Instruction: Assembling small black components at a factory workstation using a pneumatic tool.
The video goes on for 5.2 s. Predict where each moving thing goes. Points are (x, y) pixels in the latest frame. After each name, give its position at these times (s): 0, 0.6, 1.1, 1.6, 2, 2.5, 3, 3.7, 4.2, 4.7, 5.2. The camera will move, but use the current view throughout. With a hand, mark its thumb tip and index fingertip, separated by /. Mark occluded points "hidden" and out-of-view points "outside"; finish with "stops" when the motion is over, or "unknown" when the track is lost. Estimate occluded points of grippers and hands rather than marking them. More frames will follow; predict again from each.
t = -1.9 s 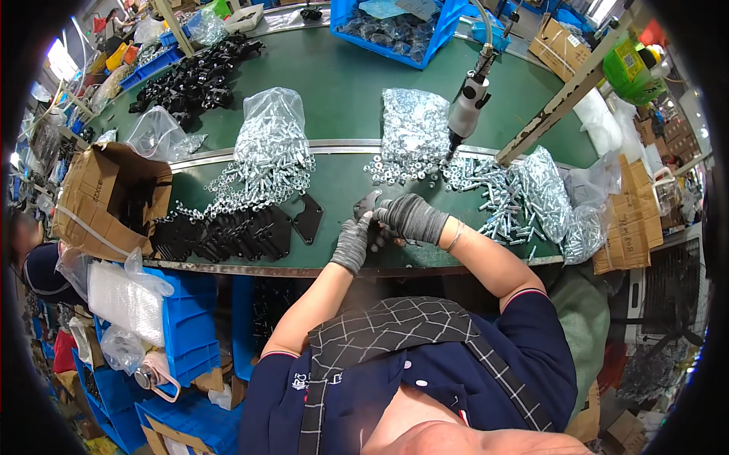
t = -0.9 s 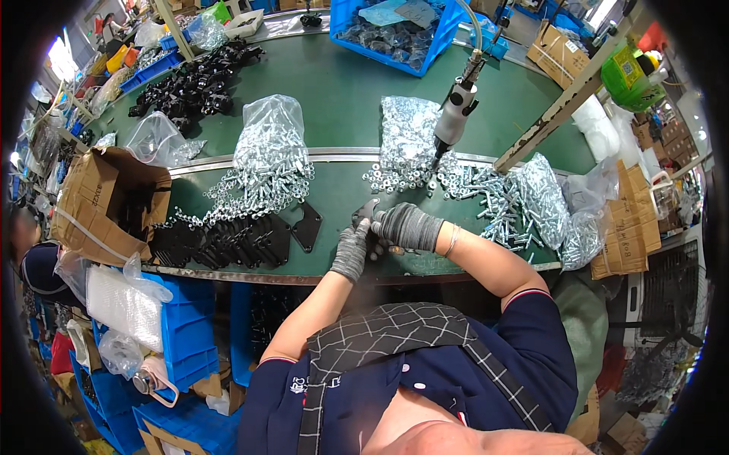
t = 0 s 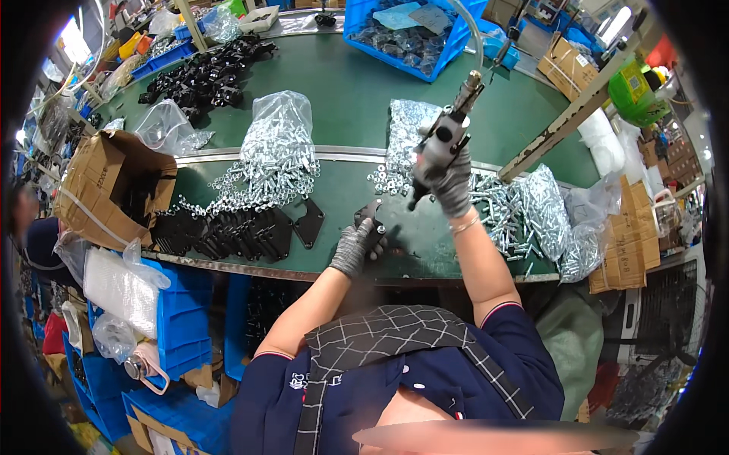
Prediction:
pneumatic screwdriver: (441, 148) (400, 194) (460, 140) (464, 131) (473, 113) stops
black metal plate: (368, 217) (364, 217) (307, 285) hidden hidden hidden hidden hidden hidden hidden hidden
black metal plate: (309, 223) (309, 223) (309, 223) (314, 214) (315, 210) (358, 219) (374, 216) (363, 209) stops
silver bolt: hidden hidden hidden hidden hidden hidden (390, 232) (378, 227) stops
left hand: (371, 219)/(379, 231) (368, 217)/(376, 226) (304, 285)/(307, 272) (320, 235)/(303, 209) (321, 225)/(310, 215) (362, 226)/(366, 236) (368, 223)/(382, 229) (356, 221)/(374, 223) (366, 216)/(371, 224) stops
right hand: (436, 158)/(439, 128) (376, 206)/(387, 172) (434, 152)/(448, 132) (448, 167)/(461, 158) (481, 198)/(481, 193) (462, 202)/(461, 198) (400, 233)/(397, 231) (386, 230)/(385, 229) (395, 188)/(400, 187) (379, 232)/(370, 221) (378, 227)/(378, 220)

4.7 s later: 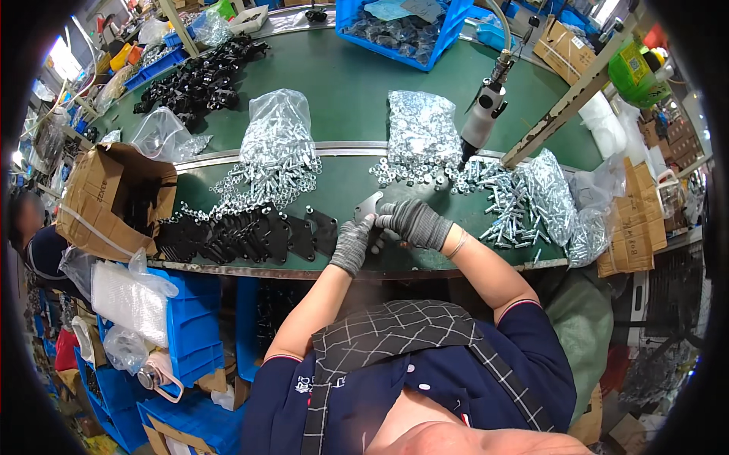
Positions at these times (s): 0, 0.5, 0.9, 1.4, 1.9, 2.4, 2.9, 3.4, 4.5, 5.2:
pneumatic screwdriver: (483, 116) (483, 116) (463, 102) (412, 183) (397, 190) (459, 144) (468, 121) stops
black metal plate: (368, 210) (371, 209) (373, 216) (370, 216) (361, 218) (323, 290) hidden hidden hidden hidden
black metal plate: (322, 232) (322, 232) (322, 232) (322, 232) (322, 232) (322, 232) (347, 218) (362, 226) (363, 211) (379, 212)
silver bolt: hidden hidden hidden hidden hidden hidden hidden (458, 204) (392, 231) (393, 225)
left hand: (373, 215)/(379, 224) (375, 214)/(381, 223) (375, 219)/(383, 228) (376, 217)/(384, 226) (369, 219)/(375, 227) (311, 283)/(307, 280) (358, 242)/(338, 218) (368, 247)/(351, 224) (360, 220)/(376, 220) (373, 223)/(391, 224)
right hand: (388, 230)/(377, 220) (386, 224)/(386, 217) (450, 105)/(466, 87) (391, 198)/(397, 161) (371, 207)/(373, 176) (473, 144)/(460, 133) (489, 209)/(490, 198) (466, 207)/(468, 204) (402, 237)/(403, 230) (406, 231)/(406, 227)

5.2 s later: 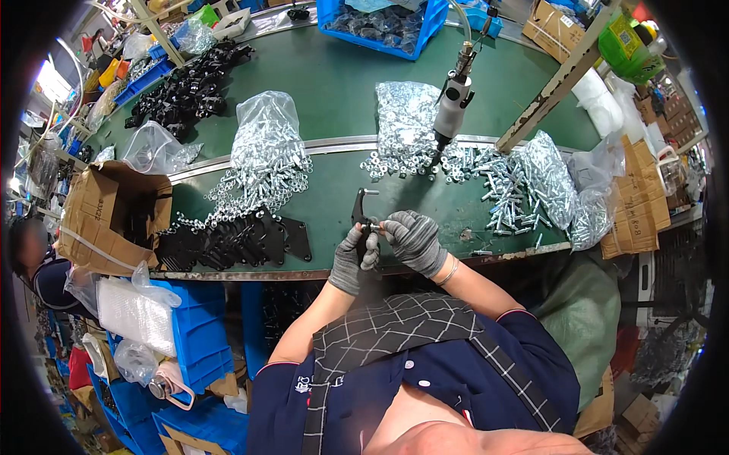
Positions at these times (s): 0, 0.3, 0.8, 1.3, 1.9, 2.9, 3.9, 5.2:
pneumatic screwdriver: (452, 108) (452, 108) (452, 108) (452, 108) (452, 108) (452, 108) (430, 143) (451, 142)
left hand: (354, 225)/(373, 224) (357, 224)/(376, 223) (371, 215)/(381, 220) (372, 212)/(381, 220) (370, 214)/(381, 222) (369, 211)/(379, 218) (371, 219)/(381, 230) (301, 273)/(293, 263)
right hand: (388, 231)/(387, 227) (391, 230)/(391, 225) (401, 182)/(407, 178) (386, 211)/(386, 205) (388, 227)/(380, 222) (382, 226)/(388, 220) (416, 149)/(417, 124) (438, 144)/(429, 128)

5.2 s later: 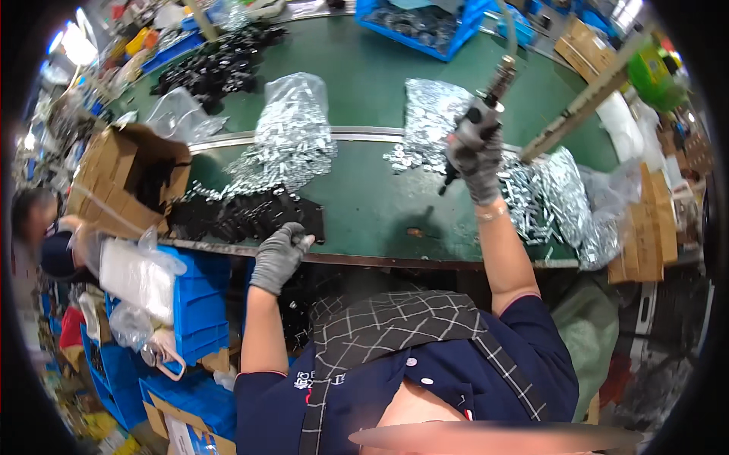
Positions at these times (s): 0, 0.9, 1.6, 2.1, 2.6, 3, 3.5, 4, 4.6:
pneumatic screwdriver: (473, 133) (477, 103) stops
black metal plate: (312, 220) (381, 185) (425, 198) (402, 185) (408, 191) (395, 192) stops
silver bolt: hidden (470, 208) (438, 214) (412, 199) (418, 205) hidden hidden hidden hidden
left hand: (315, 247)/(307, 237) (387, 195)/(384, 201) (415, 210)/(429, 208) (405, 192)/(415, 199) (411, 196)/(417, 207) (398, 196)/(405, 206) (396, 194)/(404, 204) (391, 193)/(397, 193) (394, 194)/(401, 197)
right hand: (464, 130)/(456, 114) (477, 222)/(475, 214) (447, 220)/(447, 213) (441, 181)/(440, 176) (429, 160)/(426, 153) (419, 184)/(419, 180) (412, 208)/(408, 201) (405, 211)/(406, 205) (408, 207)/(402, 198)

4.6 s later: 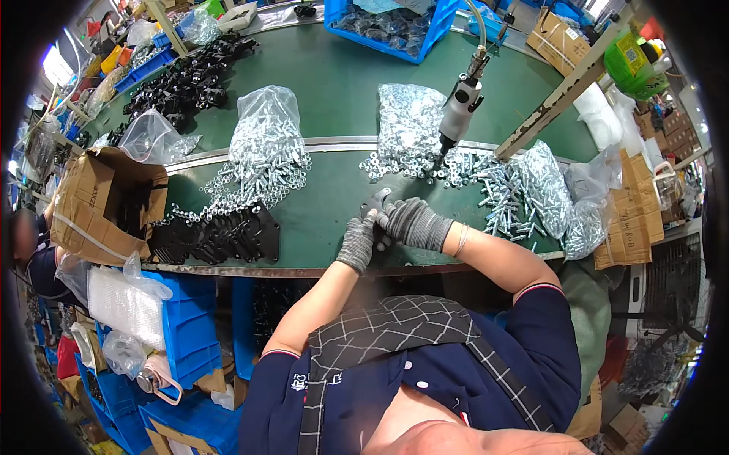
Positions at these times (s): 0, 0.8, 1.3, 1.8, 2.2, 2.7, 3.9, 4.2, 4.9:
pneumatic screwdriver: (459, 110) (459, 110) (459, 110) (459, 110) (459, 110) (459, 110) (407, 193) (399, 195) (443, 141)
black metal plate: (375, 206) (374, 206) (369, 209) (370, 207) (370, 207) (369, 211) (364, 214) (363, 216) hidden
left hand: (376, 211)/(383, 213) (376, 210)/(382, 214) (371, 211)/(377, 214) (372, 210)/(379, 213) (372, 210)/(379, 215) (370, 215)/(378, 224) (367, 214)/(375, 223) (364, 217)/(373, 225) (273, 262)/(254, 246)
right hand: (390, 225)/(384, 215) (388, 225)/(386, 217) (383, 227)/(390, 218) (383, 227)/(384, 221) (382, 228)/(385, 219) (381, 230)/(392, 218) (377, 206)/(390, 171) (371, 210)/(377, 180) (421, 148)/(440, 124)

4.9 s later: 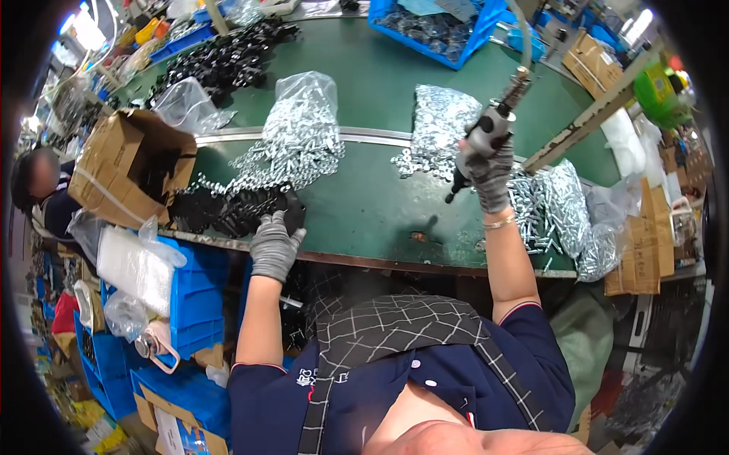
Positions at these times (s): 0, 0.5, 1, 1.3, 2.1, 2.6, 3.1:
pneumatic screwdriver: (483, 139) (506, 115) stops
black metal plate: (293, 213) (323, 194) (337, 191) (379, 193) (427, 199) stops
silver bolt: hidden hidden (477, 203) (435, 210) (425, 222) (429, 217) (426, 216)
left hand: (307, 233)/(289, 216) (323, 222)/(311, 198) (325, 217)/(321, 206) (378, 201)/(381, 208) (406, 207)/(418, 210) (407, 210)/(425, 213) (407, 208)/(425, 210)
right hand: (464, 141)/(483, 121) (515, 191)/(517, 188) (483, 208)/(485, 201) (448, 215)/(447, 209) (436, 224)/(433, 219) (438, 222)/(439, 217) (435, 219)/(440, 214)

